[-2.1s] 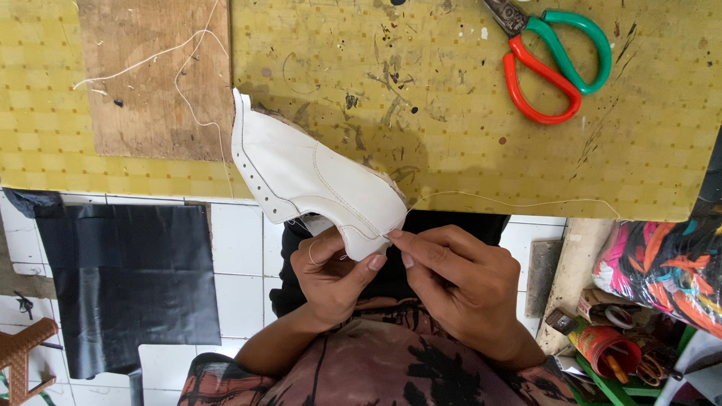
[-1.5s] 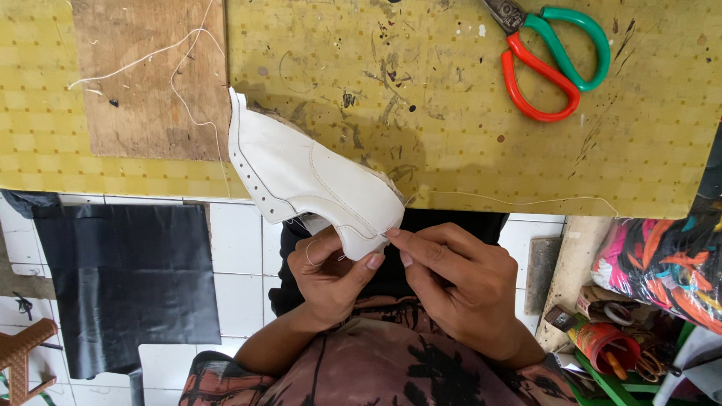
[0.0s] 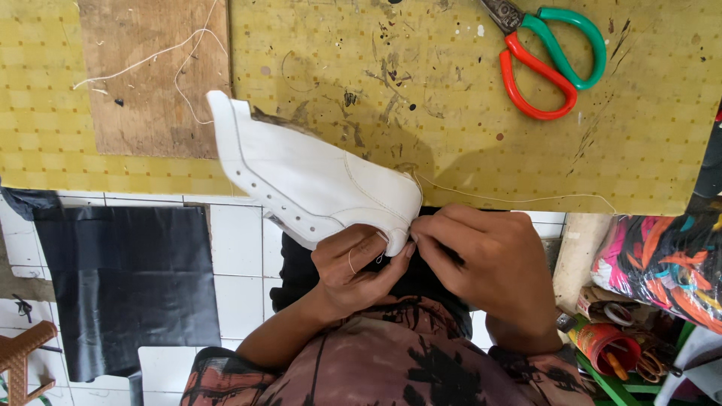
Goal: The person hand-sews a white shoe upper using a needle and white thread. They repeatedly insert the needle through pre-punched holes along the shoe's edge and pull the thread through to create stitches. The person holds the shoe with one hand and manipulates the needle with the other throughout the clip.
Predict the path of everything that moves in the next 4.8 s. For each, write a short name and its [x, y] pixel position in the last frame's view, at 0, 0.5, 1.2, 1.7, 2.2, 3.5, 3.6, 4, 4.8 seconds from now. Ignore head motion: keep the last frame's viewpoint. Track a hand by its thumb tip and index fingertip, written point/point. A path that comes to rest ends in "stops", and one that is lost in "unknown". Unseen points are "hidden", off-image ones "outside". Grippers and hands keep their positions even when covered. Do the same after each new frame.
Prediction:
white shoe upper: [318, 180] [323, 178] [336, 151] [325, 169] [320, 166] [331, 154] [330, 150] [331, 149] [333, 163]
needle with white thread: [411, 230] [408, 220] [413, 208] [409, 208] [421, 227] [409, 222] [413, 224] [438, 218] [423, 204]
left hand: [408, 243]/[397, 250] [365, 238]/[367, 234] [378, 222]/[382, 223] [381, 242]/[380, 218] [397, 236]/[384, 224] [387, 246]/[343, 262] [387, 241]/[344, 262] [387, 239]/[342, 240] [402, 244]/[394, 229]
right hand: [425, 233]/[417, 240] [421, 224]/[417, 227] [426, 218]/[421, 213] [418, 215]/[410, 209] [440, 234]/[429, 238] [423, 227]/[424, 238] [433, 234]/[434, 250] [469, 218]/[460, 229] [430, 218]/[423, 223]

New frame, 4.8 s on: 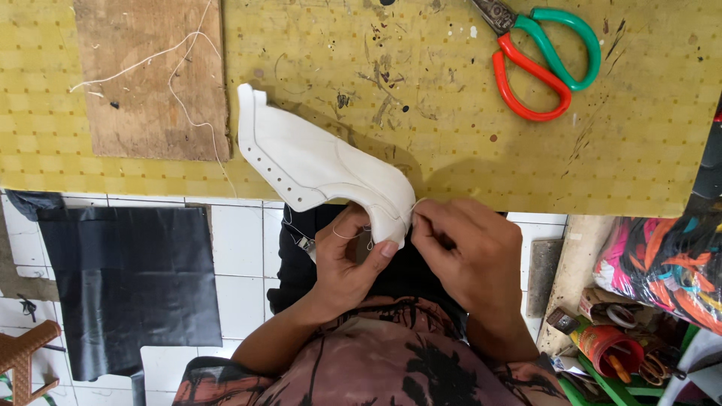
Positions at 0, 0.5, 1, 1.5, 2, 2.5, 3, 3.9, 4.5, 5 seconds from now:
white shoe upper: [327, 165] [326, 162] [325, 161] [329, 166] [320, 190] [316, 195] [315, 194] [308, 184] [311, 186] [313, 187]
needle with white thread: [417, 205] [487, 245] [547, 241] [423, 211] [413, 228] [408, 234] [400, 234] [447, 185] [388, 235] [391, 235]
left hand: [396, 245]/[388, 231] [388, 243]/[375, 226] [387, 244]/[375, 225] [363, 244]/[379, 231] [381, 238]/[381, 241] [367, 240]/[373, 241] [374, 235]/[376, 239] [368, 270]/[356, 250] [377, 269]/[365, 248] [385, 268]/[367, 247]
right hand: [424, 219]/[417, 224] [574, 272]/[562, 269] [686, 277]/[672, 251] [442, 229]/[447, 211] [419, 227]/[416, 234] [414, 231]/[410, 240] [406, 230]/[405, 235] [473, 207]/[452, 180] [409, 258]/[389, 240] [417, 260]/[393, 238]

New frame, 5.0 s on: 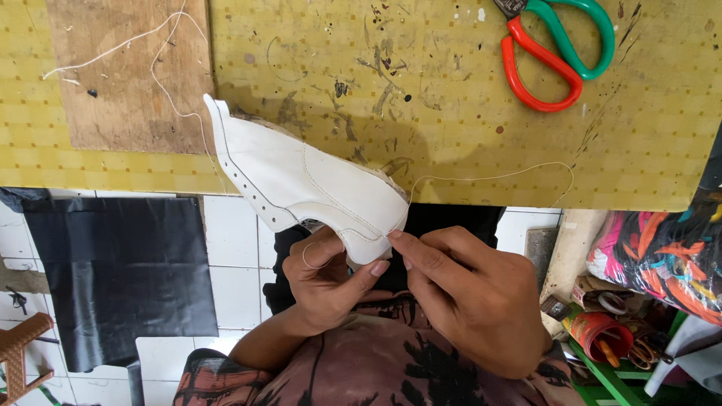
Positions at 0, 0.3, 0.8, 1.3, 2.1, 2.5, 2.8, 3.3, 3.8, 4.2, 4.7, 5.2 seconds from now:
white shoe upper: [308, 183] [314, 184] [320, 184] [324, 171] [331, 167] [330, 155] [335, 144] [336, 143] [337, 142] [343, 140] [337, 133] [342, 131]
needle with white thread: [391, 233] [399, 233] [403, 228] [406, 223] [411, 220] [404, 218] [422, 222] [417, 245] [432, 219] [431, 220] [423, 201] [430, 232]
left hand: [384, 267]/[366, 245] [392, 262]/[365, 249] [405, 248]/[389, 245] [380, 237]/[375, 248] [378, 235]/[381, 234] [399, 251]/[384, 228] [395, 239]/[380, 225] [394, 241]/[377, 220] [396, 241]/[377, 221] [396, 239]/[378, 215] [397, 241]/[390, 228] [395, 242]/[354, 268]
right hand: [418, 260]/[394, 238] [421, 257]/[402, 239] [419, 234]/[423, 245] [418, 228]/[430, 244] [432, 230]/[434, 242] [424, 225]/[425, 236] [436, 233]/[422, 227] [433, 247]/[426, 252] [443, 230]/[436, 235] [445, 230]/[443, 216] [441, 216]/[408, 187] [444, 259]/[452, 261]

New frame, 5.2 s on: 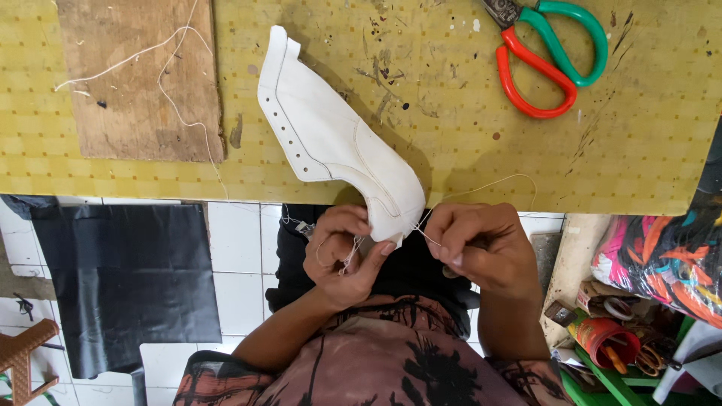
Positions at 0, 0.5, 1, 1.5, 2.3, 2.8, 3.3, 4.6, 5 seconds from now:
white shoe upper: [342, 138] [340, 139] [338, 140] [338, 143] [333, 153] [335, 152] [341, 149] [322, 194] [317, 194]
needle with white thread: [429, 235] [429, 210] [423, 200] [424, 207] [428, 239] [468, 249] [463, 239] [416, 245] [410, 245]
left hand: [395, 245]/[355, 271] [395, 245]/[367, 232] [396, 239]/[393, 237] [396, 241]/[389, 223] [396, 248]/[384, 225] [397, 247]/[380, 228] [390, 248]/[380, 227] [387, 246]/[388, 229] [377, 249]/[372, 227]
right hand: [443, 261]/[451, 263] [443, 224]/[435, 216] [425, 211]/[419, 216] [418, 219]/[416, 214] [458, 260]/[454, 262] [626, 321]/[621, 273] [582, 207]/[585, 186] [433, 237]/[429, 251] [424, 239]/[420, 252]

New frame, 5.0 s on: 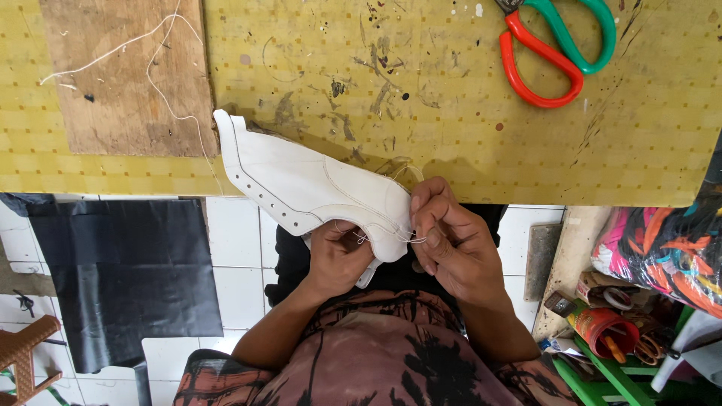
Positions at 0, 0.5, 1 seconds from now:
white shoe upper: [316, 187] [314, 186] [314, 202]
needle with white thread: [413, 239] [411, 238] [434, 255]
left hand: [378, 243]/[373, 221] [378, 242]/[374, 221] [367, 256]/[367, 232]
right hand: [427, 234]/[423, 247] [425, 234]/[421, 247] [452, 253]/[445, 272]

